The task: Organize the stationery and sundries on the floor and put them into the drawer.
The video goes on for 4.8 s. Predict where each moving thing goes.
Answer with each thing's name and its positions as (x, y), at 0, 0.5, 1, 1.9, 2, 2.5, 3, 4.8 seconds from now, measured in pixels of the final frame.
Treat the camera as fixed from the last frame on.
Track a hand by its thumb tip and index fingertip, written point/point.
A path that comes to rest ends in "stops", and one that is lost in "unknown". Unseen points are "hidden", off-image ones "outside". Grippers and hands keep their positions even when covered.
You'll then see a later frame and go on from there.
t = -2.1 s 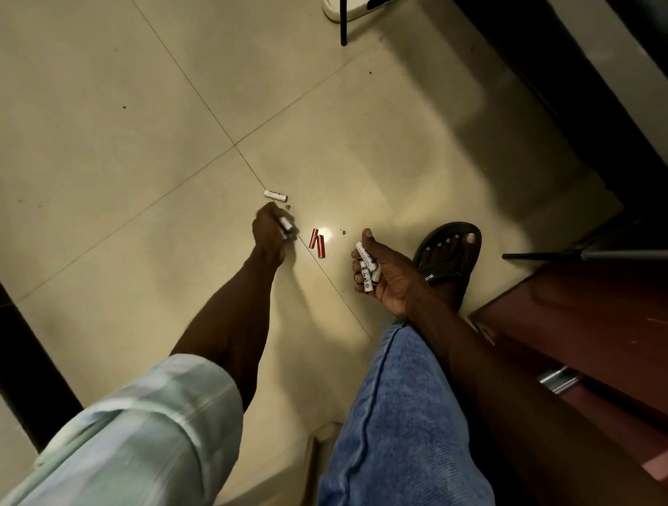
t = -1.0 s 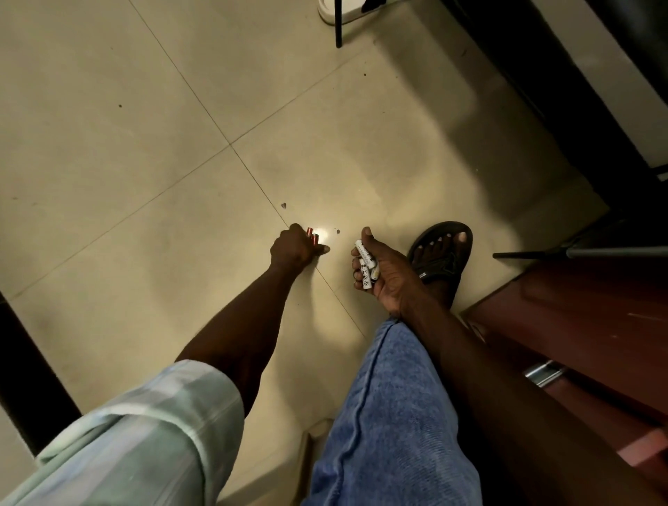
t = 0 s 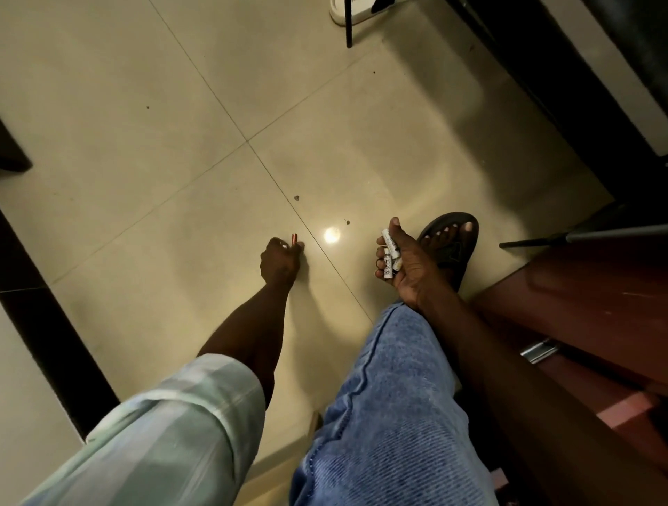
bunch of white batteries: (390, 254) (423, 257) hidden outside hidden outside outside outside
handful of white batteries: hidden (312, 256) hidden outside outside outside outside outside
red battery: (294, 240) (311, 235) hidden outside outside hidden hidden hidden
left hand: (302, 239)/(288, 248) (320, 224)/(320, 235) unknown
right hand: (393, 219)/(381, 242) (435, 218)/(414, 242) unknown

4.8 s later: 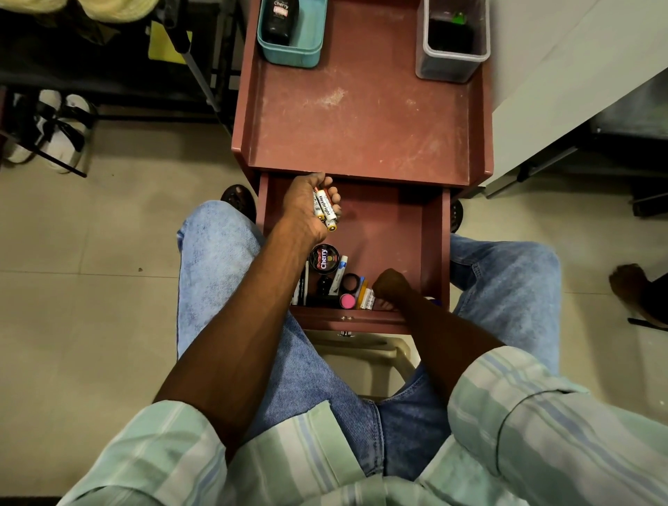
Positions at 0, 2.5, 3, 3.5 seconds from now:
handful of white batteries: (325, 209) (337, 222) (334, 225) (330, 227)
red battery: hidden hidden (359, 234) (377, 299)
left hand: (325, 178)/(333, 183) (347, 206)/(350, 199) unknown
right hand: (377, 292)/(377, 296) (374, 287)/(378, 289) (370, 202)/(354, 218) (370, 280)/(372, 284)

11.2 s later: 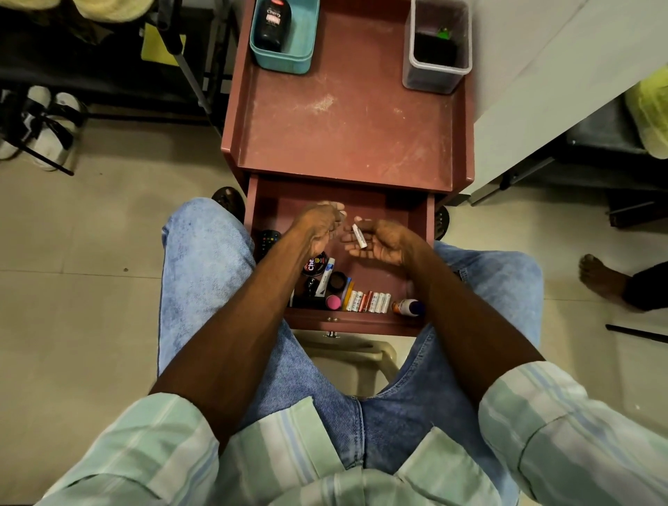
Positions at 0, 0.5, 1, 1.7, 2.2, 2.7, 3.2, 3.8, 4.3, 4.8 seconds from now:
white battery: (359, 236) hidden hidden (404, 293) (404, 293) (404, 293) (404, 293) hidden hidden hidden
white battery: hidden hidden (331, 228) (389, 277) (393, 284) (397, 292) (402, 300) hidden hidden hidden
reddish-brown drawer: (340, 257) (340, 257) (340, 257) (340, 257) (340, 257) (340, 257) (340, 257) (339, 256) (345, 214) (343, 206)

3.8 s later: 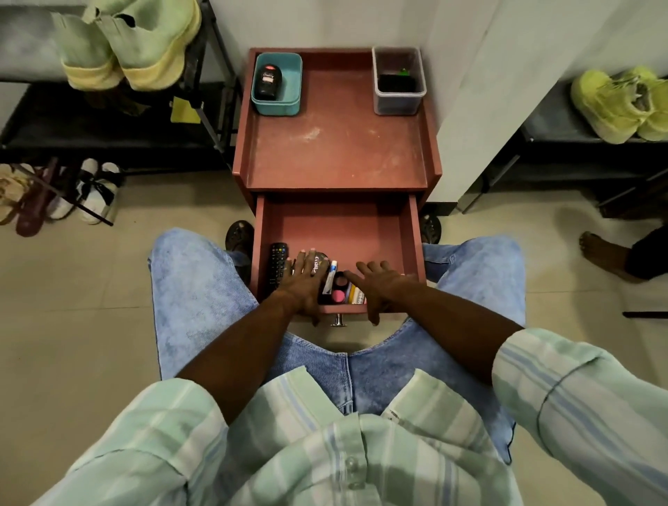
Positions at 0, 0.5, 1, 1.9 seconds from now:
reddish-brown drawer: (337, 254) (338, 218) (337, 213) (336, 202)
left hand: (319, 321)/(322, 254) (314, 242)/(297, 188) (316, 230)/(302, 172) (315, 200)/(303, 163)
right hand: (375, 320)/(347, 266) (365, 245)/(365, 185) (366, 228)/(373, 175) (365, 202)/(371, 174)

